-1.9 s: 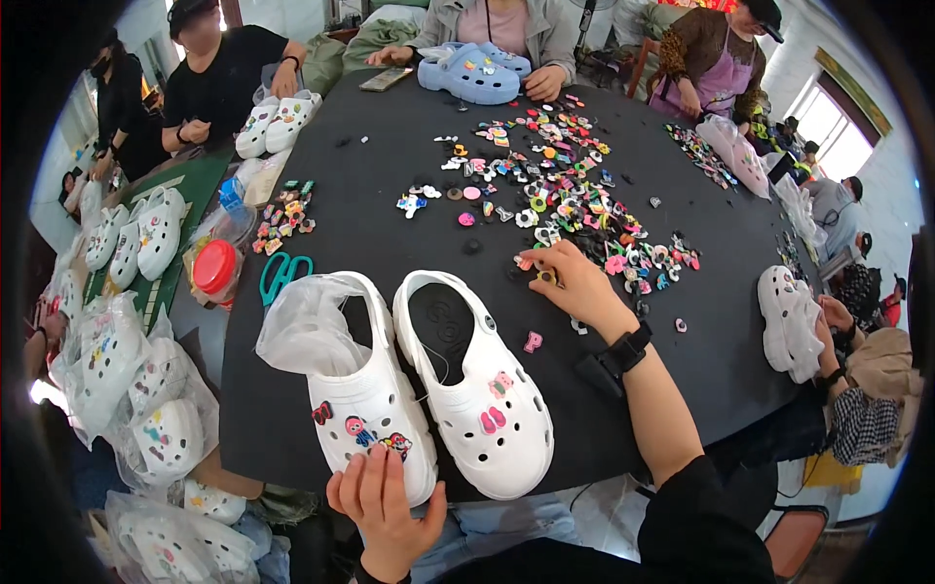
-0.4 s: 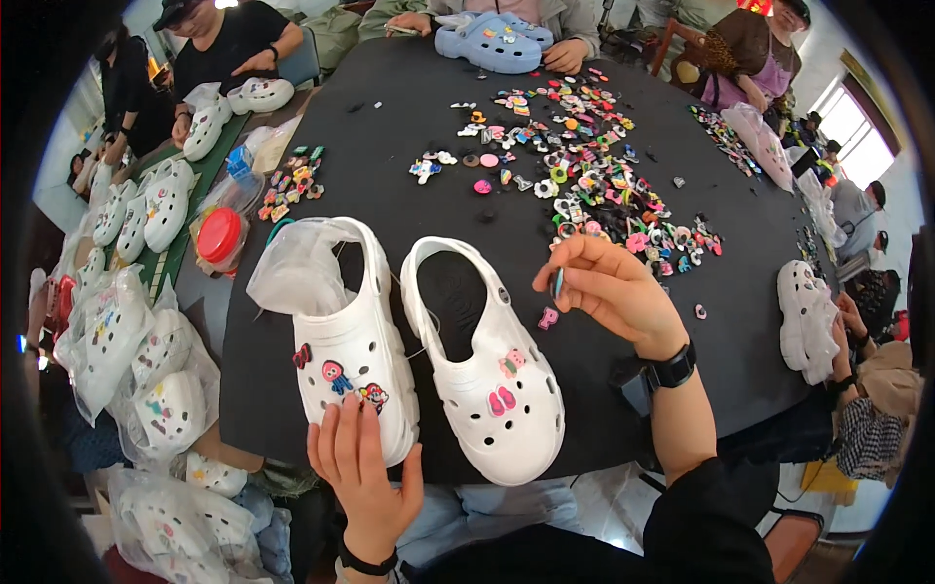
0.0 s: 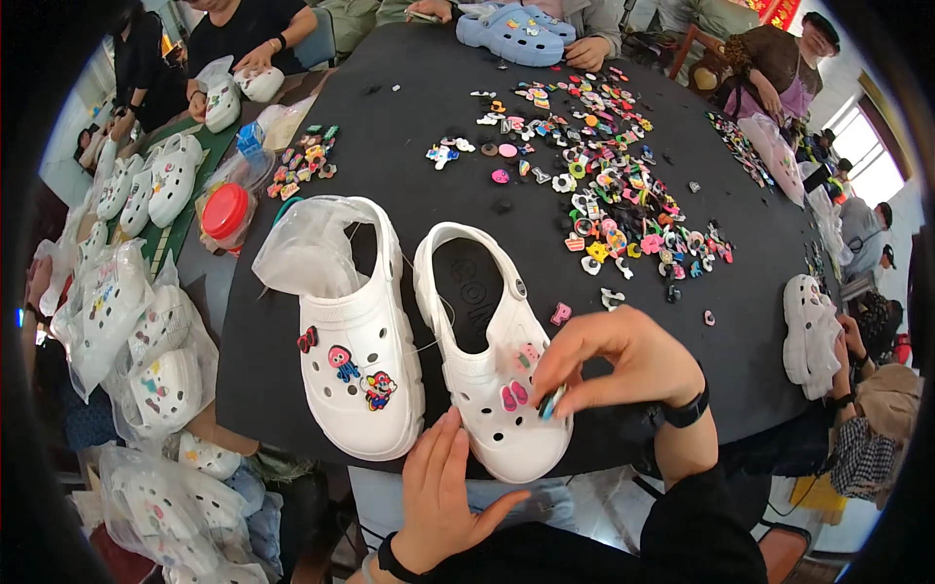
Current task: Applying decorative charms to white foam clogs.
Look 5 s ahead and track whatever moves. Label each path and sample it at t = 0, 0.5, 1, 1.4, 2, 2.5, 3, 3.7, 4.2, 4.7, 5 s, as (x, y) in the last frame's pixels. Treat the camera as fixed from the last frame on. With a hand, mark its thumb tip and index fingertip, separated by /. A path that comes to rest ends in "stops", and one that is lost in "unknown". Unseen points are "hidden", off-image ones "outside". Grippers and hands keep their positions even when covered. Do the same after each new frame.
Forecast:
white clog with sunglasses and jellyfish charms: (355, 333) (355, 333) (355, 333) (355, 333) (355, 333) (355, 333) (355, 333) (355, 333) (359, 347) (248, 462) (107, 387)
white clog with pink flip-flop charm: (489, 350) (488, 346) (494, 345) (501, 344) (492, 346) (493, 346) (490, 345) (491, 365) (476, 337) (279, 350) (65, 294)
small blue charm: (552, 401) (504, 442) (510, 440) (513, 436) (515, 432) (519, 434) (514, 430) (489, 419) (489, 419) hidden hidden
left hand: (522, 489)/(470, 432) (533, 491)/(467, 411) (535, 487)/(475, 416) (532, 485)/(474, 417) (538, 478)/(480, 410) (536, 480)/(481, 412) (535, 478)/(474, 409) (393, 333)/(380, 255) (426, 340)/(435, 294) (185, 399)/(187, 360) (54, 363)/(59, 353)
right hand: (560, 416)/(542, 387) (519, 443)/(510, 428) (527, 475)/(512, 432) (516, 507)/(512, 429) (546, 450)/(513, 430) (546, 460)/(525, 435) (549, 460)/(518, 432) (566, 487)/(556, 465) (528, 476)/(516, 448) (568, 467)/(564, 436) (571, 465)/(565, 440)

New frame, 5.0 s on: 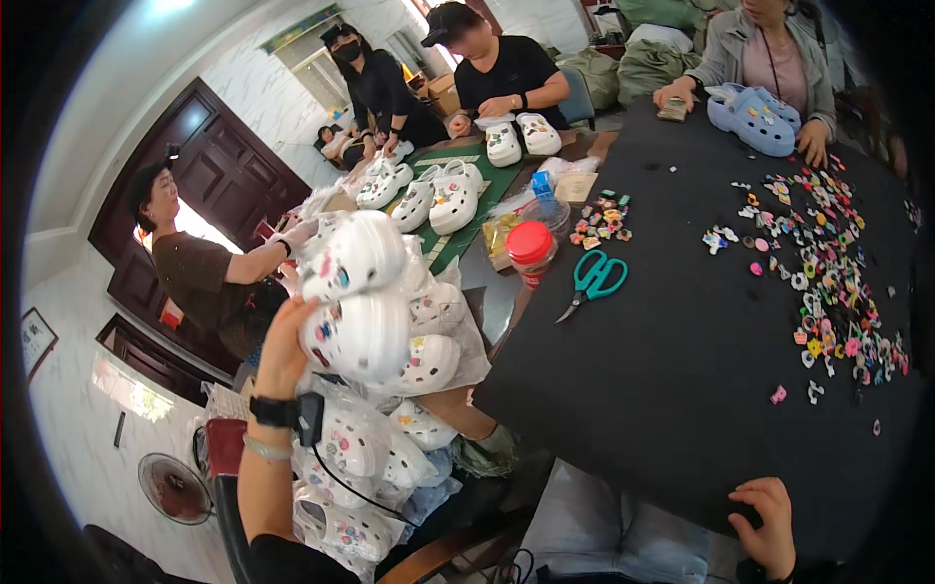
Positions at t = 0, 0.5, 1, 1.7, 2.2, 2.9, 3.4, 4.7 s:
white clog with sunglasses and jellyfish charms: (358, 339) (325, 266) (327, 271) (357, 309) (354, 317) (354, 317) (355, 320) hidden
white clog with pink flip-flop charm: (351, 255) (304, 229) (338, 228) (319, 258) (319, 258) (319, 258) (319, 258) hidden
left hand: (312, 299)/(319, 294) (296, 262)/(296, 254) (288, 276)/(289, 267) (334, 343)/(324, 298) (343, 354)/(332, 330) (336, 344)/(326, 332) (376, 377)/(351, 345) (501, 401)/(468, 372)
right hand: (731, 526)/(738, 500) (740, 506)/(737, 498) (738, 502)/(738, 495) (741, 498)/(740, 492) (742, 496)/(740, 489) (738, 495)/(736, 489) (742, 496)/(739, 489) (756, 493)/(756, 489)

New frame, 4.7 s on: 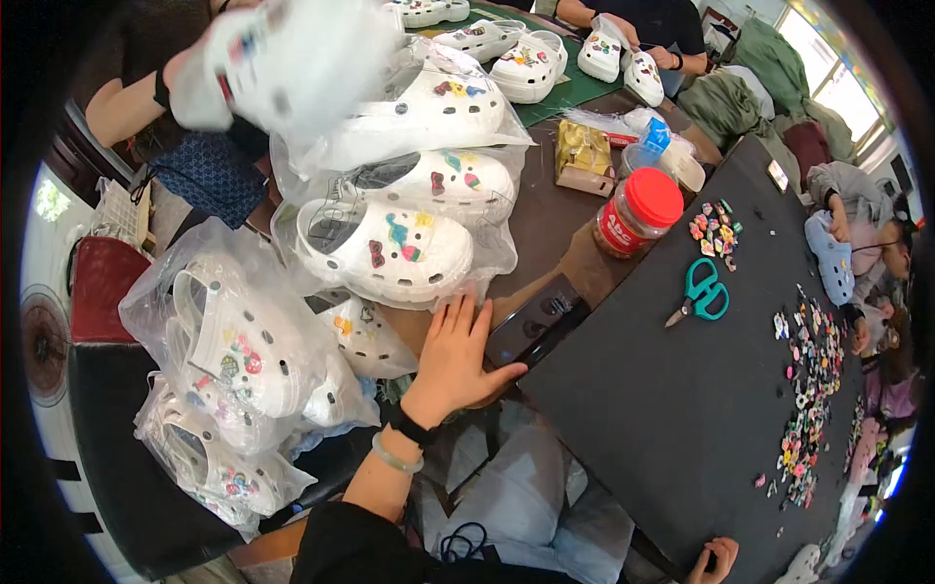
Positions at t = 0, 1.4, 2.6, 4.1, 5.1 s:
bagged pair of white clogs with round charms: (231, 343) (225, 342) (808, 556) hidden hidden
bagged pair of white clogs: (336, 394) (336, 394) (336, 394) (336, 394) (253, 353)
left hand: (517, 362)/(484, 301) (235, 418)/(246, 395) (680, 515)/(696, 512) (300, 426)/(323, 424) (274, 422)/(303, 392)
right hand: (708, 546)/(711, 544) (707, 543)/(710, 539) outside/(733, 543) (814, 502)/(817, 483) (789, 505)/(789, 482)

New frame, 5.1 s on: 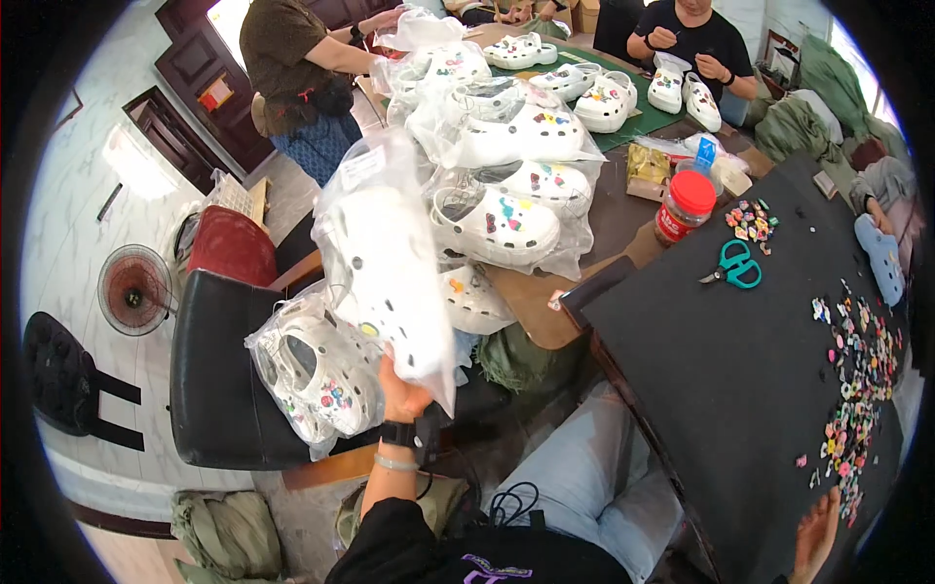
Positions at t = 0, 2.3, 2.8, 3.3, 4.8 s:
white clog with strawberry charm: (333, 372) (347, 365) (339, 352) (512, 317) (700, 494)
white clog with green charms: (289, 387) (301, 386) (294, 383) (402, 301) (758, 405)
translucent plastic bag: (316, 374) (331, 363) (322, 360) (496, 283) (728, 444)
left hand: (385, 342)/(414, 325) (291, 400)/(310, 407) (299, 393)/(311, 387) (397, 341)/(400, 316) (633, 425)/(647, 371)

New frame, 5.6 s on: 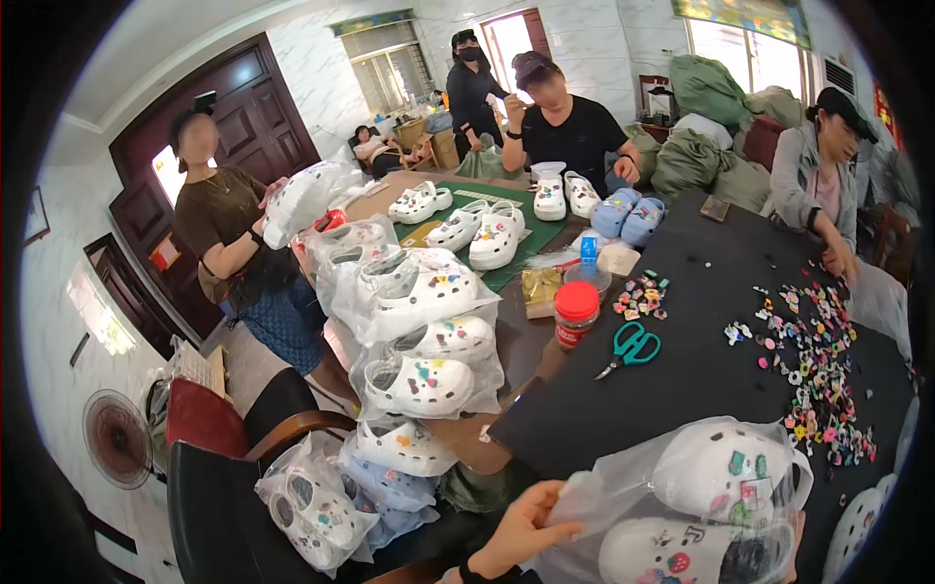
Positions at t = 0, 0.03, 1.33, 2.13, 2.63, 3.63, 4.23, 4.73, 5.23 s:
white clog with strawberry charm: (687, 555) (692, 556) (653, 437) (653, 437) (653, 437) (653, 437) (653, 437) (653, 437) (662, 431)
white clog with green charms: (728, 470) (733, 471) (727, 427) stops
translucent plastic bag: (672, 504) (667, 505) (478, 456) (516, 470) (538, 503) (581, 516) outside (691, 511) (652, 494)
left hand: (577, 522)/(573, 487) (572, 519)/(566, 484) (333, 516)/(288, 481) (375, 477)/(329, 454) (518, 570)/(517, 517) (571, 576)/(570, 555) outside/(558, 542) (629, 541)/(627, 481) (646, 539)/(635, 479)
right hand: (784, 527)/(770, 523) (784, 523)/(769, 519) outside/(581, 578) (598, 548)/(606, 507) (568, 574)/(559, 533) (574, 568)/(573, 543) (644, 583)/outside (701, 537)/(709, 526) (670, 486)/(670, 474)

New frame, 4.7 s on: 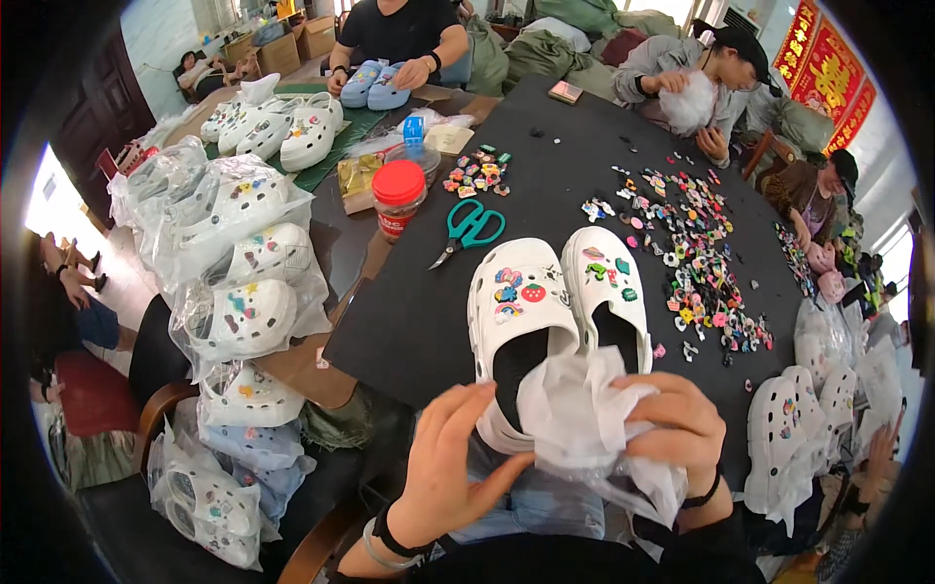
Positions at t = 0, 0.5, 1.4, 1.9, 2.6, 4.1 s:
white clog with strawberry charm: (520, 328) (526, 323) (519, 328) (536, 337) (574, 380) (636, 319)
white clog with green charms: (608, 299) (608, 299) (608, 299) (620, 311) (626, 317) (578, 329)
translucent plastic bag: (596, 426) (533, 402) (527, 361) (550, 359) (614, 410) hidden
left hand: (525, 467)/(498, 399) (542, 453)/(507, 387) (531, 449)/(492, 384) (531, 449)/(502, 371) (512, 467)/(506, 415) (398, 413)/(374, 378)
right hand: (619, 456)/(627, 443) (553, 390)/(550, 376) (526, 408)/(517, 376) (614, 419)/(605, 386) (667, 466)/(676, 423) (666, 255)/(651, 241)

